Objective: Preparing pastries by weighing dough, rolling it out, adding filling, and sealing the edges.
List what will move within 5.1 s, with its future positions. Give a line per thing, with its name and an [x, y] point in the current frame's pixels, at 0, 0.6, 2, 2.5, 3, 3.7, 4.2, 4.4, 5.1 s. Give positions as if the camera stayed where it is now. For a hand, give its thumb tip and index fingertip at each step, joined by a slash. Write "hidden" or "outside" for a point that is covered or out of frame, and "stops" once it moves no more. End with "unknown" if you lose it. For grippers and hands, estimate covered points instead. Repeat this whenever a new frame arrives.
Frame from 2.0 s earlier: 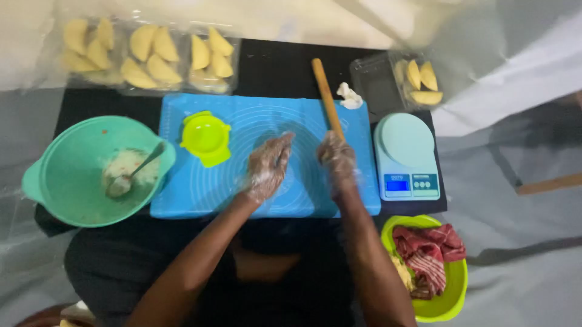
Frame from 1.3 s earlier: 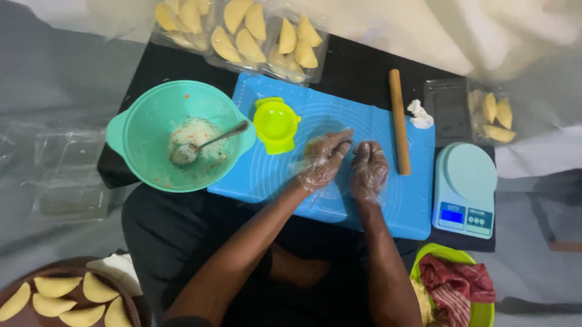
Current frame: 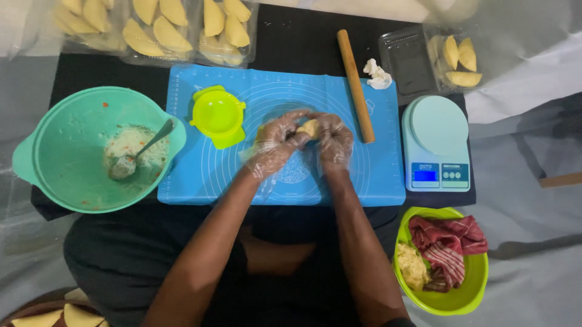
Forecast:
small piece of yellow dough: [308, 129] [300, 124] [331, 137] hidden hidden [311, 124] stops
left hand: [312, 134]/[312, 112] [295, 113]/[296, 115] [308, 141]/[309, 145] [292, 149]/[299, 133] [269, 172]/[255, 167] [308, 107]/[310, 115] [323, 126]/[322, 120] [325, 116]/[324, 113] [326, 123]/[318, 117]
right hand: [316, 112]/[309, 120] [302, 127]/[308, 113] [346, 114]/[335, 114] [348, 140]/[372, 97] [351, 157]/[348, 124] [299, 139]/[310, 104] [303, 116]/[310, 110] [314, 109]/[311, 107] [322, 112]/[316, 118]

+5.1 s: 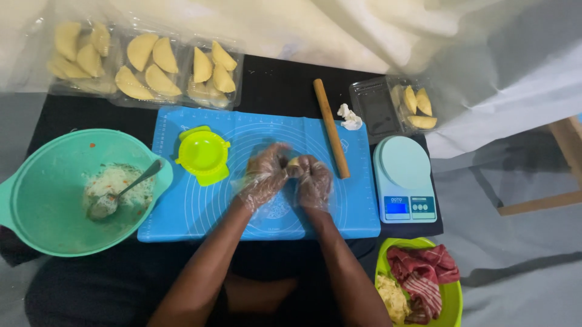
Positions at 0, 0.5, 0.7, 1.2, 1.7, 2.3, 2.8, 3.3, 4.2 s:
left hand: [304, 166]/[297, 160] [286, 148]/[285, 147] [285, 151]/[289, 154] [283, 147]/[282, 146] [302, 162]/[296, 148] [289, 160]/[289, 152] [282, 149]/[283, 146] [298, 163]/[293, 148] [306, 168]/[289, 138]
right hand: [300, 156]/[295, 160] [274, 163]/[286, 153] [281, 164]/[286, 163] [273, 163]/[284, 145] [301, 153]/[296, 163] [302, 153]/[299, 162] [273, 164]/[285, 146] [294, 152]/[292, 162] [298, 146]/[293, 155]

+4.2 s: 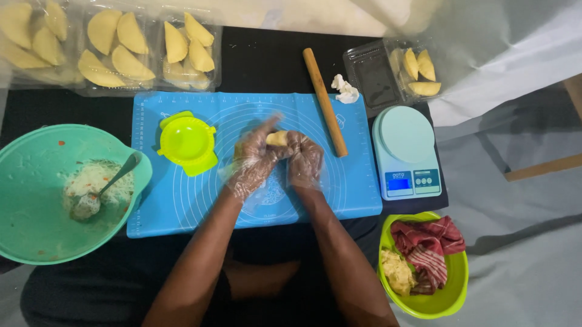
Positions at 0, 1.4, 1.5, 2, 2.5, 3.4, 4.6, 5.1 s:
left hand: [299, 150]/[278, 119] [285, 139]/[278, 121] [282, 135]/[279, 124] [285, 146]/[285, 135] [280, 141]/[282, 134] [279, 138]/[274, 131] [277, 131]/[276, 129] [288, 139]/[273, 120]
right hand: [289, 127]/[285, 136] [293, 132]/[286, 146] [288, 132]/[283, 140] [283, 133]/[282, 135] [279, 135]/[282, 134] [288, 132]/[285, 137] [270, 141]/[269, 142] [284, 134]/[280, 138]

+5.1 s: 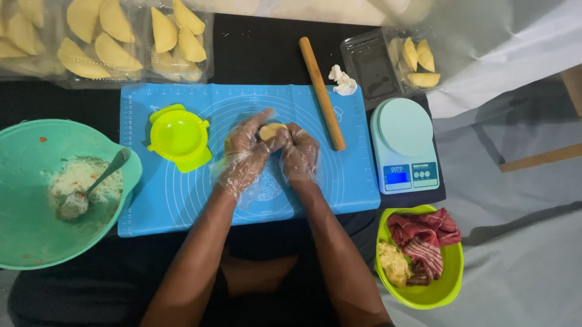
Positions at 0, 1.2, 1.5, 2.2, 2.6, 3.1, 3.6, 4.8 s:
small piece of yellow dough: [271, 132] [272, 129] [270, 131] [280, 140] [280, 131] [275, 141] [271, 130] [272, 124]
left hand: [286, 133]/[269, 112] [261, 123]/[261, 122] [283, 129]/[273, 114] [278, 133]/[278, 146] [267, 132]/[278, 139] [280, 125]/[276, 120] [269, 121]/[266, 124] [259, 122]/[267, 125]
right hand: [280, 128]/[276, 132] [259, 134]/[269, 120] [276, 123]/[274, 128] [285, 123]/[281, 126] [264, 136]/[272, 126] [282, 127]/[276, 130] [260, 132]/[274, 128] [276, 129]/[279, 122]

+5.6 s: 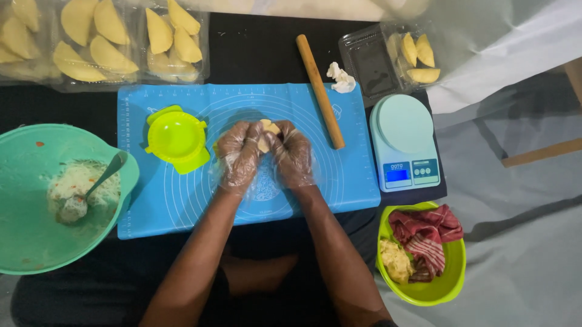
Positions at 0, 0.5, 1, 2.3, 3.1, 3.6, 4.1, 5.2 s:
wooden rolling pin: [320, 92] [320, 92] [320, 92] [288, 165] [296, 148] [278, 170] [274, 180] [281, 169]
small piece of yellow dough: [267, 134] [271, 139] [278, 151] [273, 160] stops
left hand: [257, 122]/[262, 129] [266, 121]/[264, 119] [273, 135]/[270, 128] [282, 130]/[283, 97] [306, 114]/[299, 74] [279, 131]/[275, 97] [268, 142]/[268, 112] [282, 135]/[280, 108]
right hand: [263, 133]/[262, 131] [273, 128]/[269, 127] [274, 137]/[279, 147] [306, 196]/[313, 170] [310, 168]/[317, 153] [292, 179]/[294, 171] [282, 186]/[292, 184] [289, 178]/[291, 169]

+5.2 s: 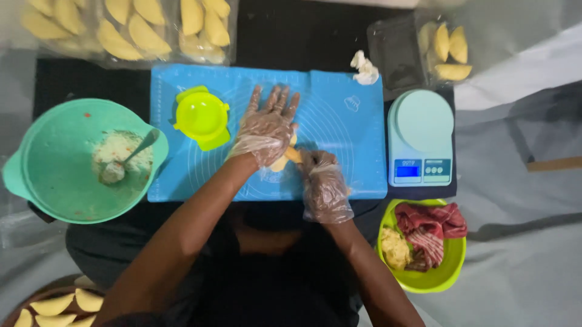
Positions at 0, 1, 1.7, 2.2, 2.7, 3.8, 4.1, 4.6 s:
wooden rolling pin: [293, 154] [281, 170] [280, 179] [267, 236] [354, 207] [317, 61] [354, 59] [291, 166]
small piece of yellow dough: [284, 155] [284, 155] [280, 158] [280, 152] [290, 142] stops
left hand: [296, 125]/[297, 97] [284, 152]/[281, 145] [281, 145]/[278, 146] [285, 140]/[280, 145] [252, 167]/[290, 158] [280, 98]/[282, 68] [277, 88]/[277, 61] [309, 118]/[318, 91]
right hand: [299, 165]/[302, 156] [294, 189]/[282, 173] [294, 206]/[287, 185] [292, 253]/[290, 240] [352, 231]/[354, 223] [328, 92]/[338, 76] [340, 101]/[361, 75] [289, 195]/[299, 169]

